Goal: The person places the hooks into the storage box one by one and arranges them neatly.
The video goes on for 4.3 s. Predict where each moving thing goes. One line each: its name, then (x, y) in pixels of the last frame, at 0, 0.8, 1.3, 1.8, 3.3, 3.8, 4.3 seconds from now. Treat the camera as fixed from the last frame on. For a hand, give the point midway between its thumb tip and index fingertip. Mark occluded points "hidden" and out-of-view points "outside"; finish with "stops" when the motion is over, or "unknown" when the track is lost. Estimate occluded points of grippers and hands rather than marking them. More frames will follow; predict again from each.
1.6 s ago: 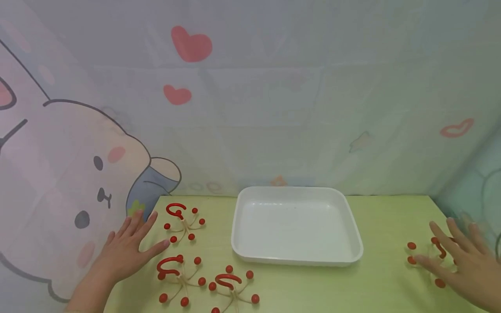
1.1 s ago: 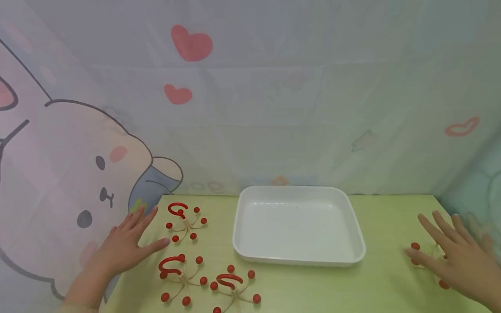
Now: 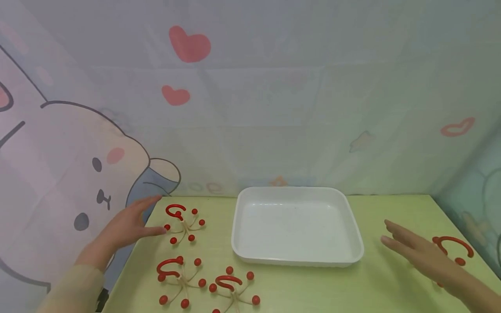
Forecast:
red and beige multi-prong hook: (184, 225) (184, 225) (184, 225) (183, 225) (186, 216) (201, 206) (231, 203)
left hand: (169, 211) (176, 206) (177, 205) (177, 205) (180, 193) (197, 183) (225, 179)
right hand: (374, 226) (372, 238) (369, 243) (362, 245) (352, 246) stops

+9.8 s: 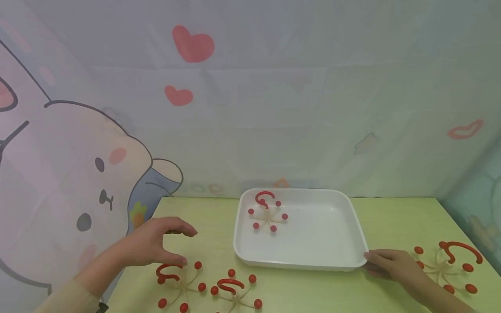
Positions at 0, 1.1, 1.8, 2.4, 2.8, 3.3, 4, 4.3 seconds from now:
red and beige multi-prong hook: (181, 283) (181, 283) (180, 283) (180, 282) (183, 273) (192, 254) (226, 227) (245, 220)
left hand: (194, 242) (176, 259) (173, 260) (175, 258) (176, 250) (185, 230) (221, 201) (238, 194)

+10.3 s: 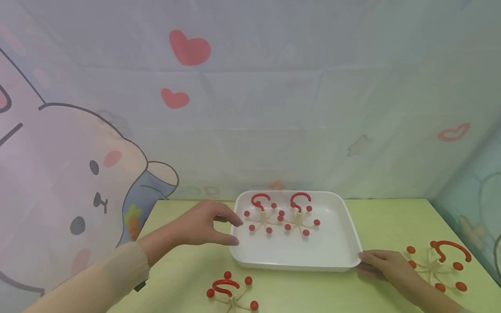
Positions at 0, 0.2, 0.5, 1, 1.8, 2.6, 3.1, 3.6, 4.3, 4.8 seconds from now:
red and beige multi-prong hook: (232, 299) (232, 299) (232, 299) (232, 299) (232, 299) (232, 299) (231, 299) (224, 293) (233, 254) (253, 239)

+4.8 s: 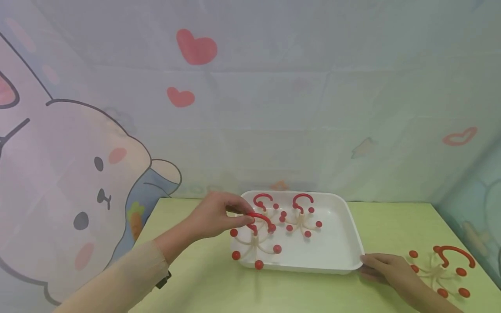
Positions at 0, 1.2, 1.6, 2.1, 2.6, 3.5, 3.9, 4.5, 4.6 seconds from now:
red and beige multi-prong hook: (255, 239) (266, 236) (266, 240) stops
left hand: (251, 216) (262, 214) (264, 217) (263, 220) (262, 218) (252, 216) (241, 217) (232, 227) (231, 228)
right hand: (352, 252) (351, 253) (351, 253) (352, 253) (352, 254) (352, 253) (352, 253) (362, 240) (365, 238)

